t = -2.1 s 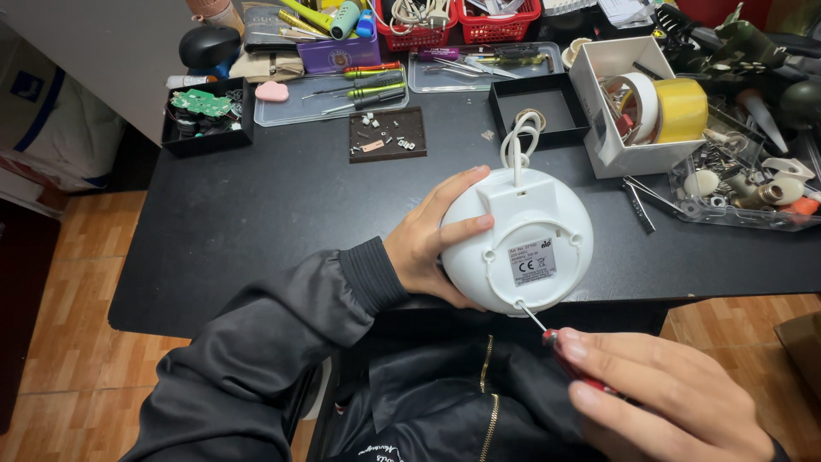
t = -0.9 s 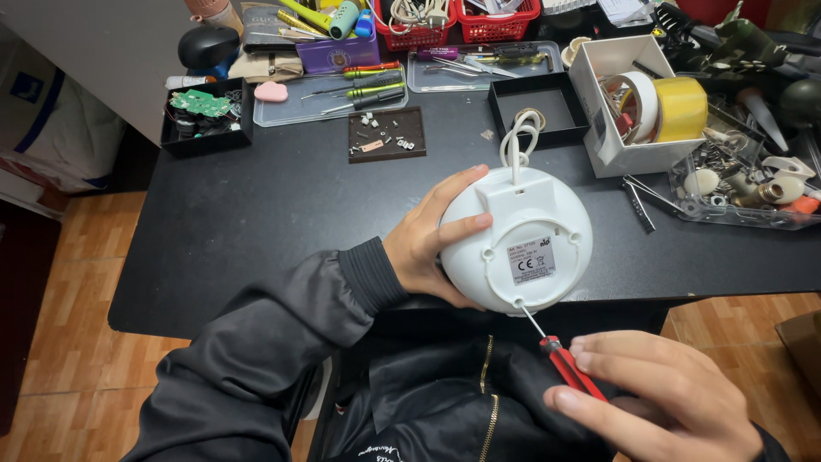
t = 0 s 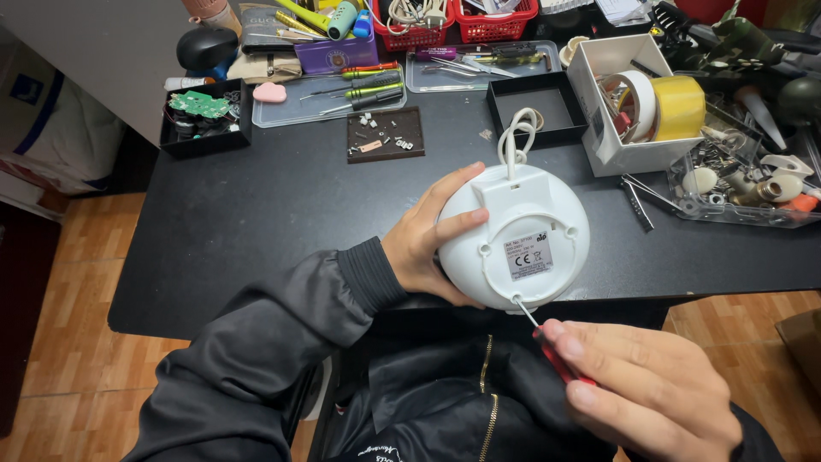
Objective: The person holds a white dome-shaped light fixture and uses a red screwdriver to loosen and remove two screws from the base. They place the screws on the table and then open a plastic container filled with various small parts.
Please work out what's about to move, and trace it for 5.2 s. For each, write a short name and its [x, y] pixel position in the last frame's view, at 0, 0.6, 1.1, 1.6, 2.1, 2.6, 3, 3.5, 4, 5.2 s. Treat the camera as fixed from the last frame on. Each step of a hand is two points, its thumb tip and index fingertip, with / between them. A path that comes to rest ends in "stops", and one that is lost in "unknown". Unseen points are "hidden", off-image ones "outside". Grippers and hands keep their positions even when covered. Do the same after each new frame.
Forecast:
right hand: [571, 401]/[576, 382] [564, 399]/[560, 390] [554, 383]/[563, 385] [545, 379]/[561, 390] [538, 377]/[557, 382] [545, 373]/[570, 381] [553, 385]/[553, 371] [542, 375]/[557, 368] [585, 410]/[552, 374] [589, 403]/[556, 376]

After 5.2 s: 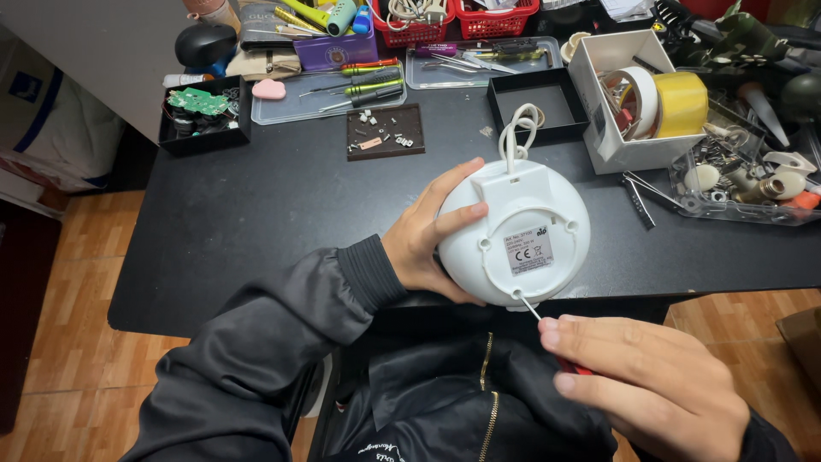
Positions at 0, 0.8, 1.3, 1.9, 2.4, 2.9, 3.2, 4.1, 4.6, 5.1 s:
red-handled screwdriver: [559, 353] [556, 353] [554, 342] [557, 351] [557, 346] [558, 342] [641, 366] [731, 283] [696, 255] [678, 252]
left hand: [486, 305]/[485, 209] [487, 307]/[487, 216] [486, 305]/[486, 208] [488, 307]/[489, 217] [487, 306]/[487, 211] [486, 305]/[485, 208] [483, 305]/[481, 197] [476, 321]/[479, 197] [473, 304]/[477, 174] [469, 305]/[475, 176]
right hand: [591, 401]/[558, 375] [529, 378]/[579, 382] [564, 386]/[550, 358] [528, 374]/[565, 372] [570, 386]/[549, 358] [544, 363]/[566, 359] [644, 414]/[658, 353] [731, 301]/[785, 302] [683, 257]/[736, 242] [657, 242]/[693, 232]

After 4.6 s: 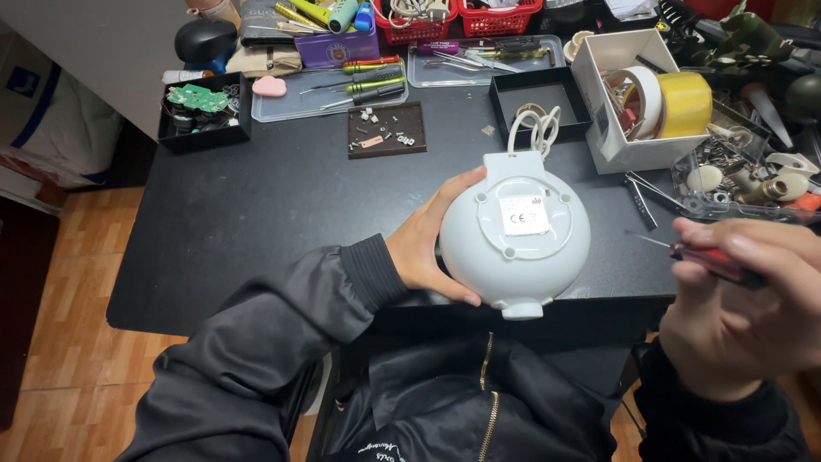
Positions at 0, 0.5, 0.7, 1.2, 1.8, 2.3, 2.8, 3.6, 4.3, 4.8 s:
red-handled screwdriver: [703, 258] [685, 254] [684, 254] [674, 252] [663, 249] [687, 254] [669, 250] [655, 248] [650, 251] [646, 252]
left hand: [475, 304]/[480, 173] [471, 305]/[478, 175] [471, 304]/[475, 176] [470, 298]/[471, 171] [466, 304]/[474, 172] [338, 109]/[356, 91] [329, 103]/[349, 117] [340, 120]/[358, 142] [338, 132]/[346, 142] [361, 142]/[351, 142]
right hand: [690, 259]/[744, 244] [663, 244]/[700, 234] [662, 243]/[697, 233] [653, 235]/[677, 228] [645, 231]/[671, 226] [672, 238]/[703, 225] [656, 228]/[673, 221] [636, 230]/[652, 223] [631, 236]/[648, 229] [625, 236]/[640, 228]

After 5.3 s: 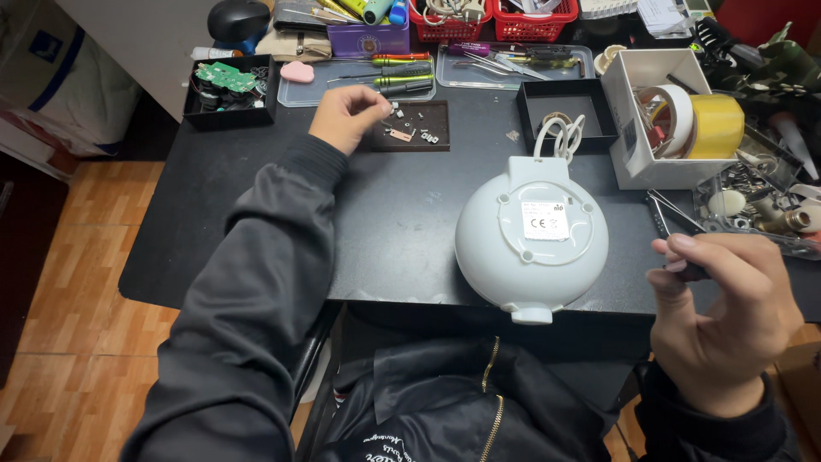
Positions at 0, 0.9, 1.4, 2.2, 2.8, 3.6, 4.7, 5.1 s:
red-handled screwdriver: [684, 271] [673, 265] [665, 263] [661, 264] [660, 265] [648, 262] [625, 267] [674, 325]
small metal screw: [391, 112] [449, 138] [461, 157] [508, 193] [508, 195] hidden hidden hidden
left hand: [388, 109]/[387, 113] [451, 170]/[451, 134] [451, 157]/[460, 152] [505, 197]/[502, 188] [508, 197]/[512, 189] [461, 285]/[507, 166] [489, 276]/[503, 161] [487, 300]/[512, 178]
right hand: [662, 251]/[679, 246] [650, 251]/[665, 241] [641, 252]/[656, 240] [643, 253]/[657, 240] [640, 254]/[652, 240] [635, 252]/[639, 235] [589, 264]/[558, 252] [638, 334]/[646, 332]

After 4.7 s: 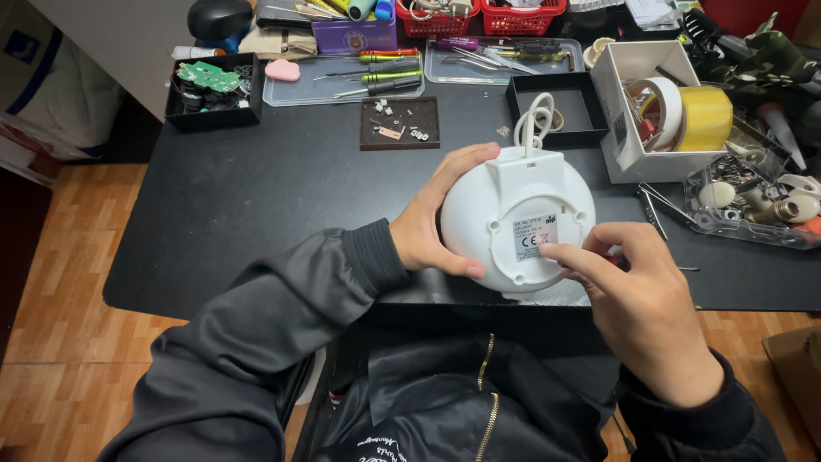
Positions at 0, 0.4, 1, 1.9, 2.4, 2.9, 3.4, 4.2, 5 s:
white dome-shaped fixture with cord: [518, 222] [520, 231] [522, 234] stops
red-handled screwdriver: [616, 261] [665, 319] [622, 351] [575, 335] [562, 337] [563, 329] [562, 322] stops
left hand: [480, 274]/[492, 156] [478, 298]/[502, 174] [482, 304]/[504, 179] stops
right hand: [580, 258]/[549, 248] [629, 329]/[638, 327] [613, 391]/[666, 374] [552, 366]/[613, 382] [544, 366]/[586, 380] [563, 375]/[599, 362] [595, 385]/[609, 374] [571, 372]/[597, 371] [574, 383]/[597, 365]

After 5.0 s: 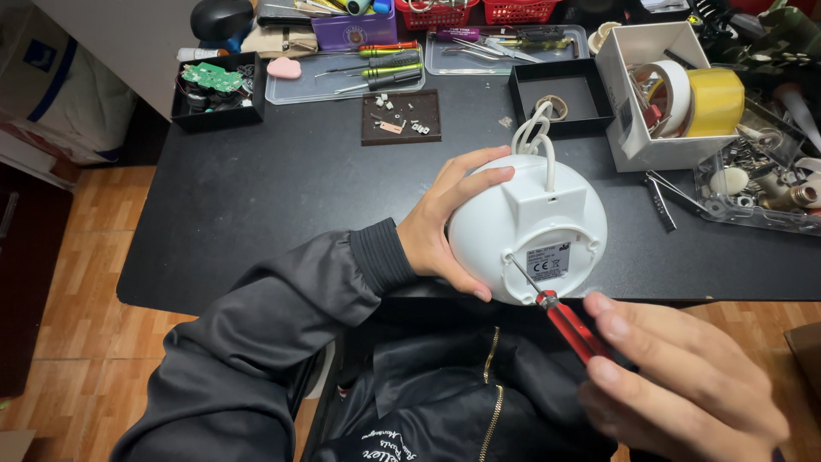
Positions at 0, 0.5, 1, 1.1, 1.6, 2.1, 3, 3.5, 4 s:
red-handled screwdriver: [559, 316] [557, 322] [564, 329] [563, 329] [546, 327] [554, 327] [553, 329] [560, 326] [559, 326]
right hand: [575, 377]/[598, 359] [569, 374]/[590, 372] [553, 384]/[596, 378] [547, 386]/[587, 380] [624, 437]/[559, 380] [561, 380]/[577, 382] [573, 390]/[572, 369] [600, 384]/[573, 369] [597, 401]/[570, 369]

